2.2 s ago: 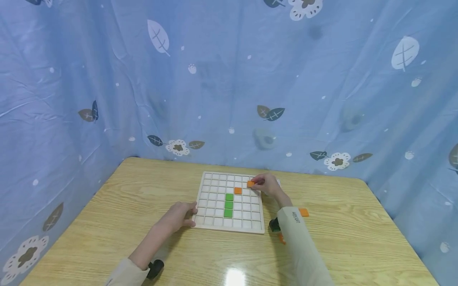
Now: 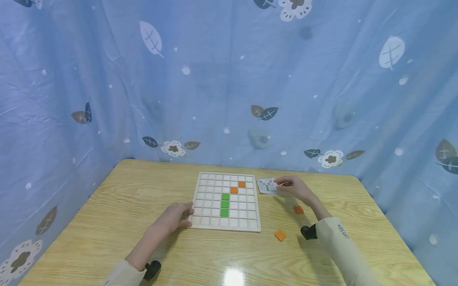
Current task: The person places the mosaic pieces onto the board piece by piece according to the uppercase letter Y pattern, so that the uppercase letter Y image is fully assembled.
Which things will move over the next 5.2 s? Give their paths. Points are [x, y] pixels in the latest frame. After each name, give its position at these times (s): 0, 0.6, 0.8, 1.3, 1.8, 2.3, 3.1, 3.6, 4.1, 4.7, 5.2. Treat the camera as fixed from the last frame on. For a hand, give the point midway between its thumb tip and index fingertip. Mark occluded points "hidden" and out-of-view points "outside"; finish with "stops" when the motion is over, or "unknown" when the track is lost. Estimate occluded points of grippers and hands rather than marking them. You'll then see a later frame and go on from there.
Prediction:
orange square mosaic tile: [298, 210] [299, 210] [299, 210] [293, 202] [270, 194] [245, 185] [221, 188] [220, 189] stops
right hand: [278, 185] [301, 212] [302, 213] [295, 205] [273, 196] [247, 187] [223, 190] [221, 191] [218, 191] [220, 188] [250, 188]

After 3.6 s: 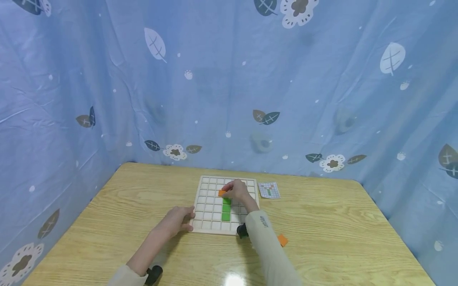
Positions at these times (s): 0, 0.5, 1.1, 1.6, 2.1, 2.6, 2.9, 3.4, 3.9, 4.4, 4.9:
orange square mosaic tile: [283, 240] [283, 240] [283, 240] [283, 240] [283, 240] [281, 241] [281, 239] [266, 212] [247, 198] [232, 186] [219, 183]
right hand: [223, 195] [220, 195] [222, 191] [251, 192] [277, 226] [281, 243] [284, 242] [268, 215] [250, 200] [234, 188] [220, 184]

